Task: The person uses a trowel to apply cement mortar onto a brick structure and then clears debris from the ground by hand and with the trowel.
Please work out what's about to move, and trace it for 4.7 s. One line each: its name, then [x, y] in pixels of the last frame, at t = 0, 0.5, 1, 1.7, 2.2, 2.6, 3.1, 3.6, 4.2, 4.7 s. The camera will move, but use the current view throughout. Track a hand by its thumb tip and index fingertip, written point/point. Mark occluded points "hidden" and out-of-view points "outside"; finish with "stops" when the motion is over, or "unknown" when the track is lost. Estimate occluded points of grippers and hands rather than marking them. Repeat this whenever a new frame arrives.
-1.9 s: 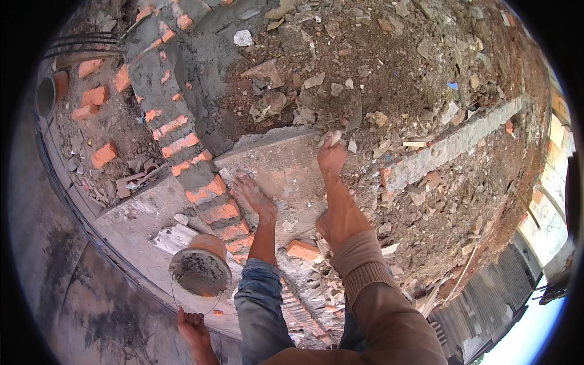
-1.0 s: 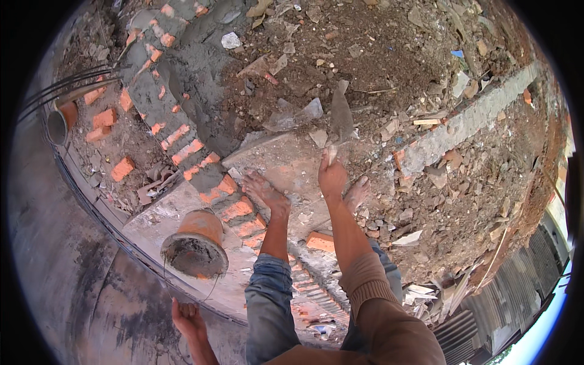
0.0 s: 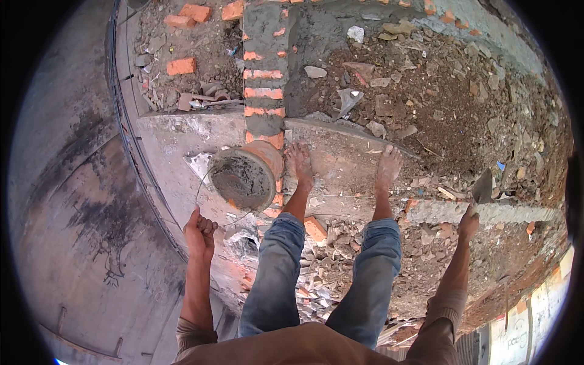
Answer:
steel trowel with wooden handle: [481, 192] [506, 154] [470, 132] [504, 111] [408, 66] [489, 84] [501, 110] [467, 120] [364, 92] [461, 165]
orange mortar bucket with wire handle: [245, 177] [205, 151] [186, 147] [186, 146] [202, 146] stops
left hand: [196, 207]/[195, 225] [154, 169]/[158, 180] [151, 164]/[158, 169] [154, 152]/[154, 156] [164, 97]/[157, 90] [245, 180]/[239, 173] [248, 157]/[247, 134] [291, 181]/[278, 164] [301, 190]/[294, 174] [291, 191]/[281, 175]
right hand: [470, 203]/[471, 214] [494, 163]/[499, 169] [462, 138]/[460, 148] [486, 115]/[488, 124] [399, 80]/[405, 82] [476, 90]/[480, 98] [487, 124]/[489, 131] [460, 130]/[463, 136] [370, 120]/[382, 116] [451, 171]/[449, 180]

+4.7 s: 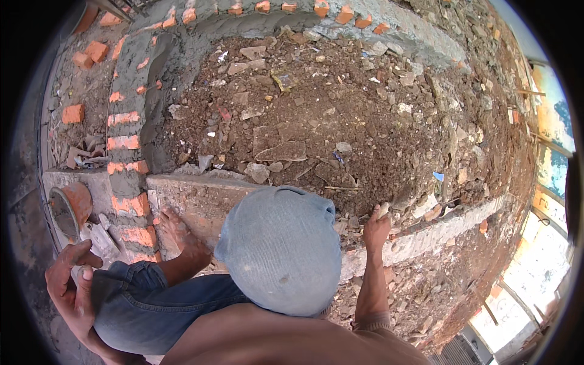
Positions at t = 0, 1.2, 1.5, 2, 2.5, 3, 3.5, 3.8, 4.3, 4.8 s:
steel trowel with wooden handle: [390, 194] [388, 218] [398, 207] [394, 233] [395, 237] [399, 233] [420, 235] [434, 236] [422, 167] [402, 166]
large flat concrete slab: hidden [382, 203] [382, 203] [384, 202] [390, 210] [389, 210] [392, 202] [371, 182] [186, 137] [193, 141]
long flat gray tile fragment: [283, 151] [283, 151] [319, 152] [269, 143] stops
left hand: [89, 266]/[83, 241] [315, 187]/[323, 156] [306, 164]/[310, 149] [360, 190]/[347, 181] [383, 201]/[364, 193] [388, 204]/[366, 182] [388, 213]/[380, 182] [373, 169]/[351, 137] [158, 113]/[171, 112] [227, 135]/[204, 118]
right hand: [376, 206]/[377, 218] [356, 232]/[354, 239] [372, 226]/[369, 231] [374, 241]/[364, 249] [382, 252]/[372, 254] [386, 251]/[377, 255] [400, 253]/[391, 256] [422, 257]/[411, 258] [404, 197]/[396, 205] [383, 200]/[374, 210]

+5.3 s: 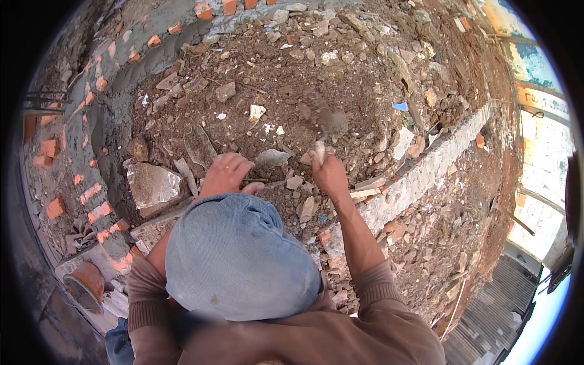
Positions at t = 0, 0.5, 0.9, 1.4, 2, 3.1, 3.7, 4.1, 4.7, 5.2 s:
steel trowel with wooden handle: [324, 130] [343, 141] [292, 130] [395, 114] [341, 40] [306, 27] [181, 93] [146, 134] [180, 146] [208, 100]
round flat stone: [336, 123] [325, 127] [270, 123] [186, 137] [186, 137] [186, 137] hidden hidden hidden [166, 111]
left hand: [258, 188]/[253, 162] [306, 207]/[310, 200] [222, 136]/[204, 110] [102, 147]/[96, 140] [92, 214]/[85, 207] [118, 230]/[118, 225] [115, 230]/[117, 223] [113, 231]/[116, 226] [121, 244]/[123, 240] [126, 239]/[128, 234]
right hand: [312, 154]/[323, 156] [331, 165]/[336, 174] [270, 162]/[281, 167] [376, 129]/[383, 138] [329, 67]/[341, 76] [295, 48]/[307, 50] [182, 117]/[187, 115] [169, 143]/[172, 137] [212, 169]/[217, 153] [238, 127]/[249, 113]

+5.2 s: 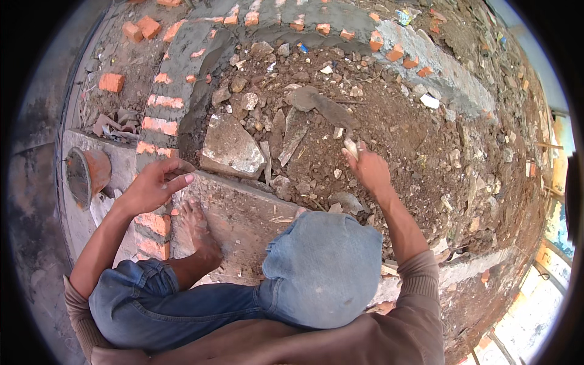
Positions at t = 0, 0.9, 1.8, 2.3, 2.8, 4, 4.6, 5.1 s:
steel trowel with wooden handle: [336, 117] [284, 105] [445, 129] [439, 119] [440, 167] [443, 235] [408, 214] [388, 238]
white broken tile: [439, 247] [439, 247] [439, 247] [439, 247] [439, 247] [436, 212] [291, 62] [291, 62]
round flat stone: [303, 98] [258, 73] [269, 79] stops
brown rubble chunk: hidden hidden hidden hidden hidden [405, 245] [405, 245] [378, 226]
left hand: [191, 179]/[191, 173] [190, 176]/[189, 170] [194, 157]/[192, 155] [183, 152]/[181, 154] [187, 145]/[187, 148] [202, 132]/[202, 133] [217, 136]/[219, 131] [222, 144]/[223, 139]
right hand: [345, 159]/[357, 153] [282, 136]/[294, 135] [432, 133]/[431, 141] [425, 136]/[428, 138] [430, 174]/[430, 181] [428, 245]/[420, 254] [383, 236]/[382, 243] [360, 234]/[356, 243]

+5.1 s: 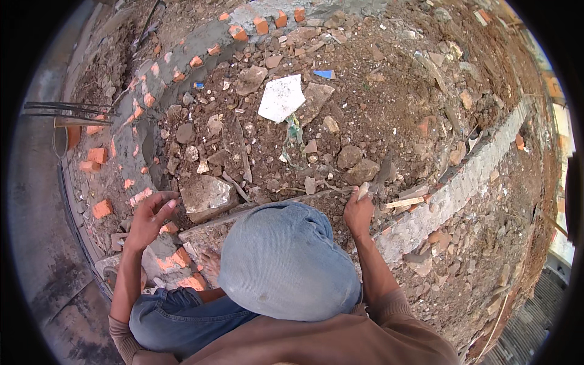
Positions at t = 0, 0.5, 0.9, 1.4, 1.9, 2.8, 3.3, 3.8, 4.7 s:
steel trowel with wooden handle: [383, 175] [282, 140] [269, 106] [224, 98] [182, 81] [162, 72] [202, 92] [422, 73] [390, 65]
brown rubble chunk: [362, 172] [265, 154] [237, 169] [235, 167] [181, 161] stops
left hand: [172, 203]/[175, 198] [178, 205]/[180, 201] [168, 227]/[169, 222] [248, 186]/[230, 161] [194, 154]/[176, 161] [194, 164]/[179, 163] [201, 159]/[183, 161] [178, 149]/[170, 151] [139, 189]/[135, 183]
right hand: [353, 190]/[359, 199] [268, 168]/[283, 170] [268, 147]/[284, 151] [230, 130]/[246, 126] [207, 110]/[222, 92] [189, 98]/[205, 91] [217, 103]/[233, 94] [410, 92]/[416, 103] [393, 90]/[399, 100]

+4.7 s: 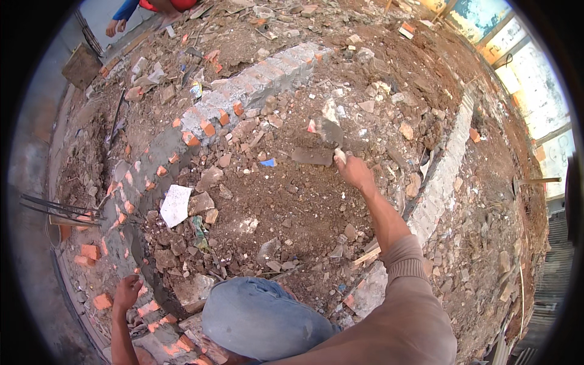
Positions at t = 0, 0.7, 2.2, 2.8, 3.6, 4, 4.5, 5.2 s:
steel trowel with wooden handle: [331, 135] [316, 127] [303, 198] [333, 207] [249, 278] [245, 278] [230, 252] [274, 261]
oblong white plaster chunk: [329, 109] [281, 126] [242, 200] stops
small whitish concrete chunk: hidden hidden [317, 191] [311, 203] [230, 299] [226, 299] [212, 293] [212, 293]
left hand: [141, 284]/[136, 278] [145, 320]/[141, 314] [159, 318]/[156, 311] [158, 315]/[154, 308] [161, 313]/[155, 305] [160, 314]/[154, 307] [167, 312]/[161, 305] [165, 311]/[160, 303]
right hand: [338, 158]/[348, 164] [329, 148]/[341, 150] [306, 226]/[319, 221] [329, 228]/[340, 223] [279, 282]/[282, 261] [277, 283]/[278, 263] [264, 277]/[272, 260] [304, 258]/[312, 241]

